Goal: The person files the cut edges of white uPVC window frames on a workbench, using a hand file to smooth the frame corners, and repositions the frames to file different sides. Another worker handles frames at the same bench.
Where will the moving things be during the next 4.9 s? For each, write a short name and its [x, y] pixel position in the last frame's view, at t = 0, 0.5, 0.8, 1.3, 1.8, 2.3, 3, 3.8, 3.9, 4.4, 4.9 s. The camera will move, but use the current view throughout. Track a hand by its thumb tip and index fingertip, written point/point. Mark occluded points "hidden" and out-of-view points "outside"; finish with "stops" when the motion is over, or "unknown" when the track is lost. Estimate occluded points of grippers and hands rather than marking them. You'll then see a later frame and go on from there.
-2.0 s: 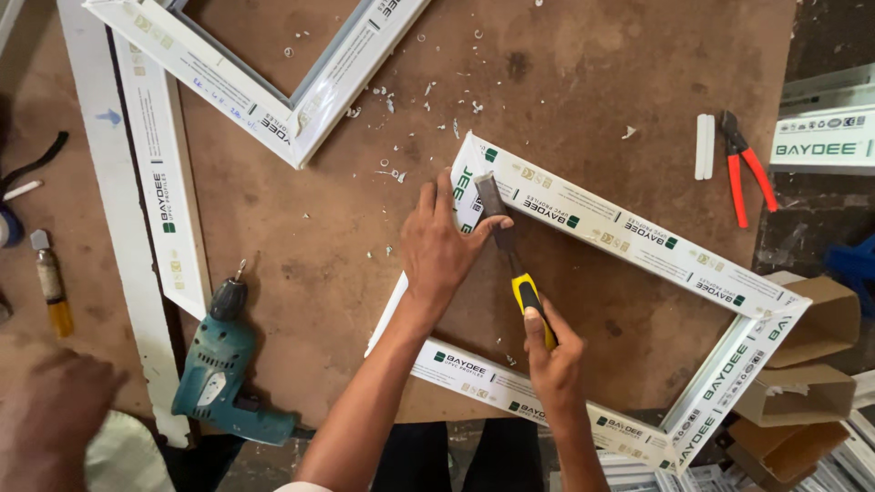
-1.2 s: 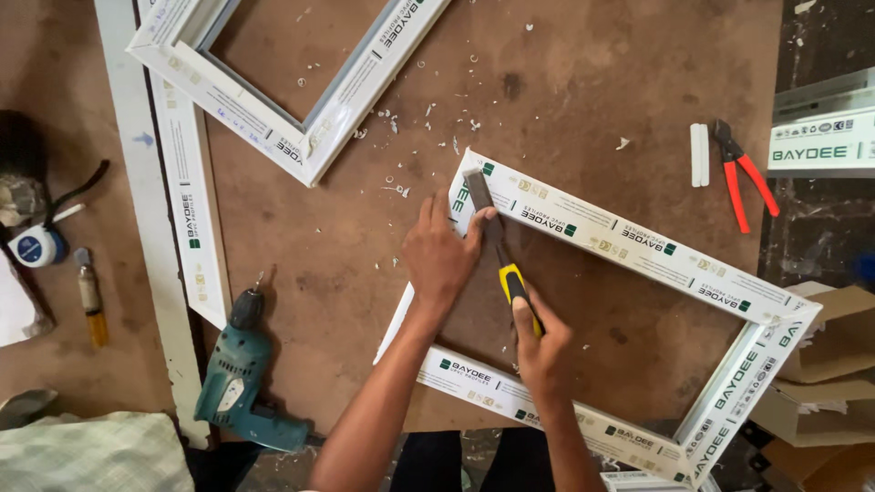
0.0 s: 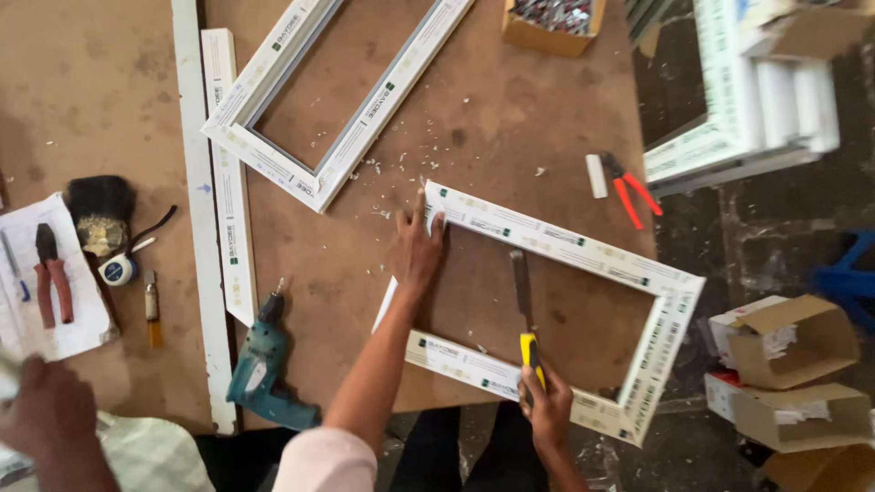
yellow-handled hand file: [528, 325] [628, 401] [643, 352] [595, 272] [562, 390] [569, 356] [518, 251] [493, 233] [493, 235] [491, 235] [487, 233]
white uPVC frame with green lettering: [536, 309] [531, 312] [536, 315] [534, 318] [502, 334] [503, 324] [498, 308] stops
left hand: [441, 209]/[420, 181] [500, 255]/[488, 214] [560, 407]/[544, 400] [533, 371]/[516, 374] [458, 337]/[411, 347] [458, 306]/[414, 301] [465, 173]/[442, 159] [442, 170]/[437, 184] stops
right hand: [526, 367]/[522, 359] [624, 441]/[619, 439] [643, 395]/[648, 387] [606, 304]/[619, 278] [568, 423]/[568, 420] [560, 392]/[556, 393] [524, 294]/[533, 271] [508, 267]/[515, 245] [507, 268]/[513, 246] [504, 271]/[510, 249] [499, 268]/[506, 246]

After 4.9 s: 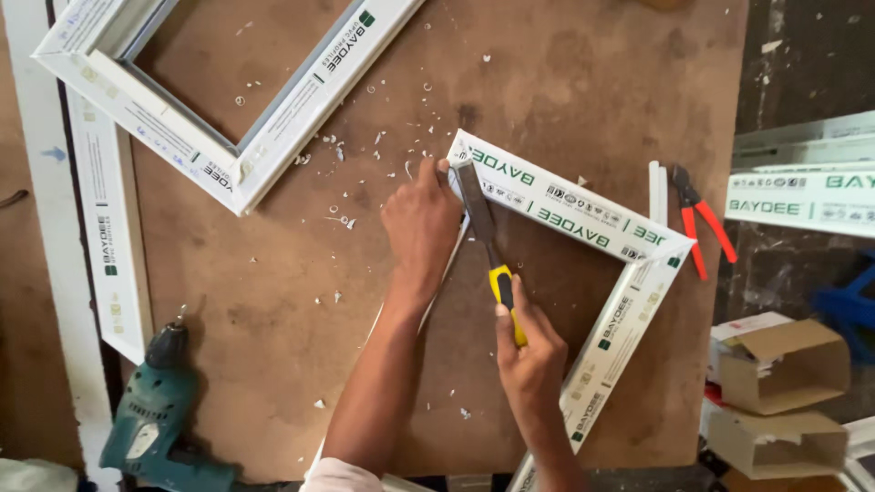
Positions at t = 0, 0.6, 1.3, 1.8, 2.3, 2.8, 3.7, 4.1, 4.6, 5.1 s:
yellow-handled hand file: [494, 256] [490, 254] [494, 251] [495, 251] [473, 163] [510, 246] [503, 245] [503, 233] [499, 219] [494, 156]
right hand: [505, 309]/[519, 279] [499, 305]/[514, 274] [501, 303]/[516, 273] [504, 304]/[518, 272] [485, 231]/[499, 197] [517, 295]/[532, 264] [512, 296]/[526, 264] [514, 290]/[528, 256] [511, 279]/[525, 243] [529, 209]/[511, 203]

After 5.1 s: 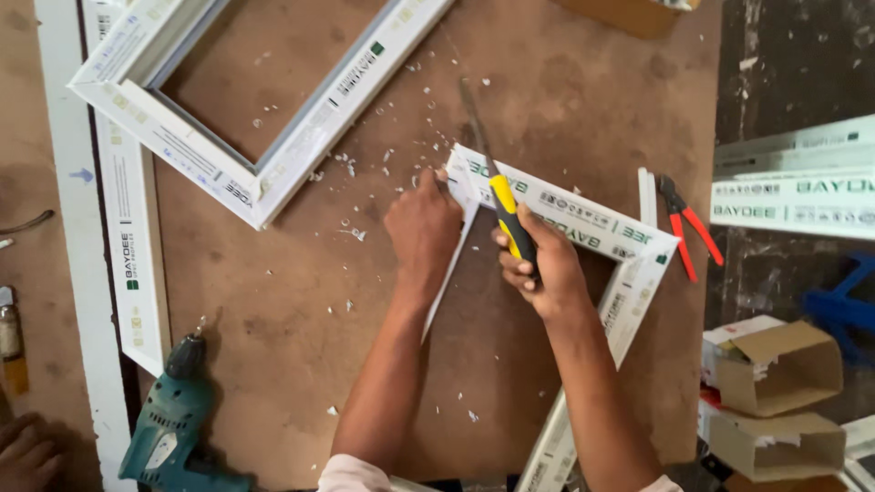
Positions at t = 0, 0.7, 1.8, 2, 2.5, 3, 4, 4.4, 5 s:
yellow-handled hand file: [492, 171] [619, 416] [681, 389] [652, 370] [565, 328] [570, 273] [471, 357] [469, 359] [436, 332]
white uPVC frame with green lettering: [489, 347] [487, 362] [487, 354] [491, 353] [516, 425] [545, 402] [520, 386] [519, 389] [530, 388]
left hand: [440, 176]/[436, 185] [479, 226]/[438, 197] [539, 485]/[509, 442] [565, 479]/[530, 452] [703, 460]/[663, 411] [722, 410]/[723, 360] [435, 323]/[381, 274] [433, 327]/[379, 276] [427, 319]/[381, 278]
right hand: [527, 218]/[509, 214] [639, 468]/[599, 452] [669, 420]/[664, 426] [633, 397]/[629, 396] [566, 364]/[585, 343] [585, 310]/[598, 279] [490, 406]/[498, 369] [488, 406]/[488, 370] [450, 377]/[452, 343]

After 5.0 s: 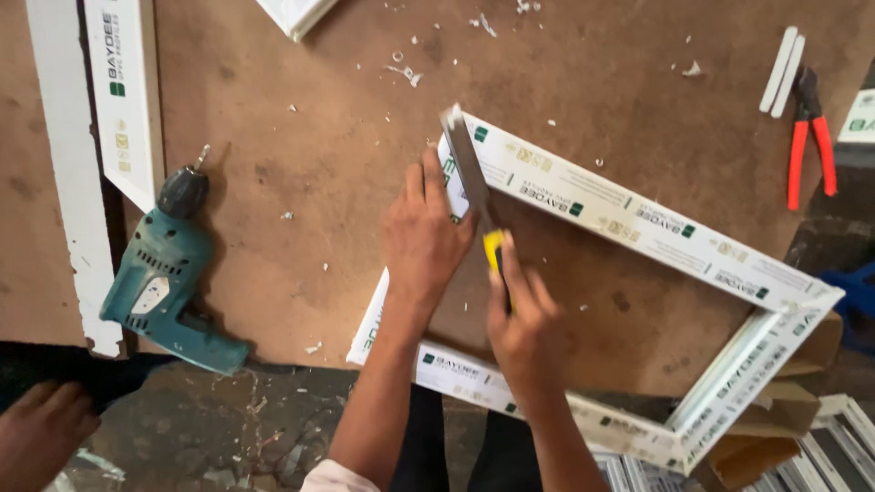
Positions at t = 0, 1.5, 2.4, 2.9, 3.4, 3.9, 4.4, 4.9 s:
yellow-handled hand file: [487, 219] [484, 231] [495, 240] [495, 244] [489, 237] [487, 208] [605, 350] [592, 335]
white uPVC frame with green lettering: [581, 298] [588, 304] [594, 310] [593, 307] [595, 306] [599, 302] [595, 299] [605, 305]
left hand: [471, 207]/[429, 145] [467, 211]/[427, 150] [471, 208]/[432, 145] [471, 212]/[433, 151] [466, 212]/[426, 145] [473, 182]/[425, 128] [492, 138]/[443, 59] [449, 28]/[435, 45]
right hand: [493, 271]/[504, 232] [490, 267]/[503, 235] [501, 289]/[517, 257] [501, 289]/[517, 258] [490, 276]/[505, 247] [505, 254]/[503, 228] [613, 393]/[598, 386] [610, 392]/[609, 354]

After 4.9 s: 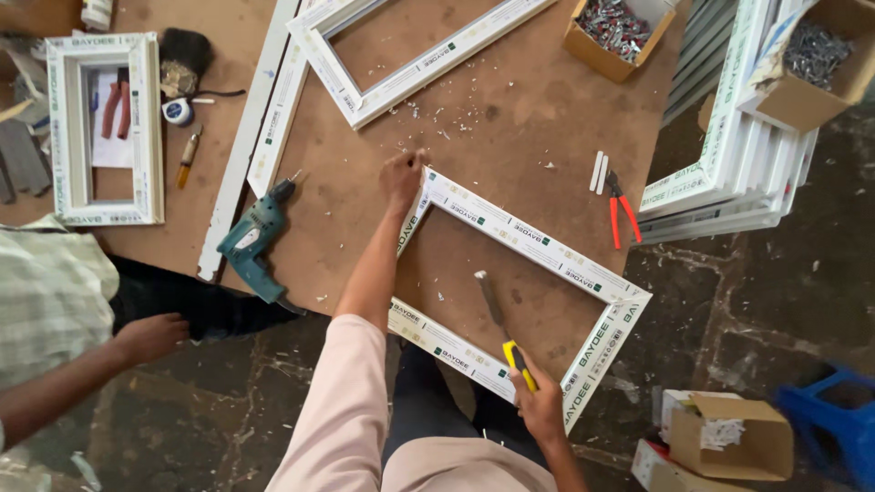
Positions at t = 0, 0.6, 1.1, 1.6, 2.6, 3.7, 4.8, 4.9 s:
yellow-handled hand file: [506, 333] [535, 346] [614, 343] [594, 340] [613, 391] [623, 337] [425, 110] [410, 91]
white uPVC frame with green lettering: [506, 301] [495, 294] [496, 294] [497, 290] [489, 294] [479, 301] [330, 48] [324, 31]
left hand: [420, 137]/[416, 145] [450, 378]/[448, 363] [365, 277]/[355, 283] [349, 272]/[356, 281] [350, 286]/[329, 288] [327, 340]/[334, 334] [223, 26]/[237, 29] [212, 4]/[229, 8]
right hand: [513, 373]/[519, 352] [536, 383]/[552, 360] [579, 358]/[608, 358] [562, 359]/[594, 360] [587, 398]/[588, 389] [596, 350]/[587, 339] [389, 124]/[397, 116] [375, 108]/[382, 100]

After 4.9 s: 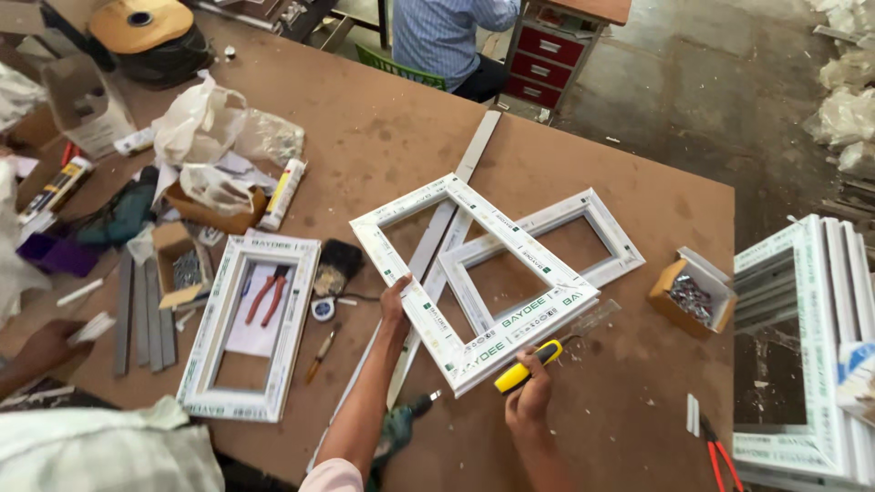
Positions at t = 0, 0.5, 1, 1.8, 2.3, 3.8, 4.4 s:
yellow-handled hand file: [558, 344] [474, 275] [420, 284] [595, 478] [602, 475] outside outside
white uPVC frame with green lettering: [468, 273] [429, 208] [371, 160] stops
white uPVC frame with grey inner edge: [543, 265] [543, 265] [543, 265] [546, 270] [551, 288] [568, 377] [577, 386]
left hand: [413, 261]/[419, 261] [352, 187]/[393, 190] [344, 193]/[350, 196] [480, 334]/[500, 297] [507, 384]/[527, 351] outside/[587, 466] [587, 469]/[570, 426]
right hand: [524, 352]/[529, 345] [443, 284]/[450, 277] [406, 306]/[408, 311] [568, 449]/[564, 463] [580, 464]/[569, 482] outside outside

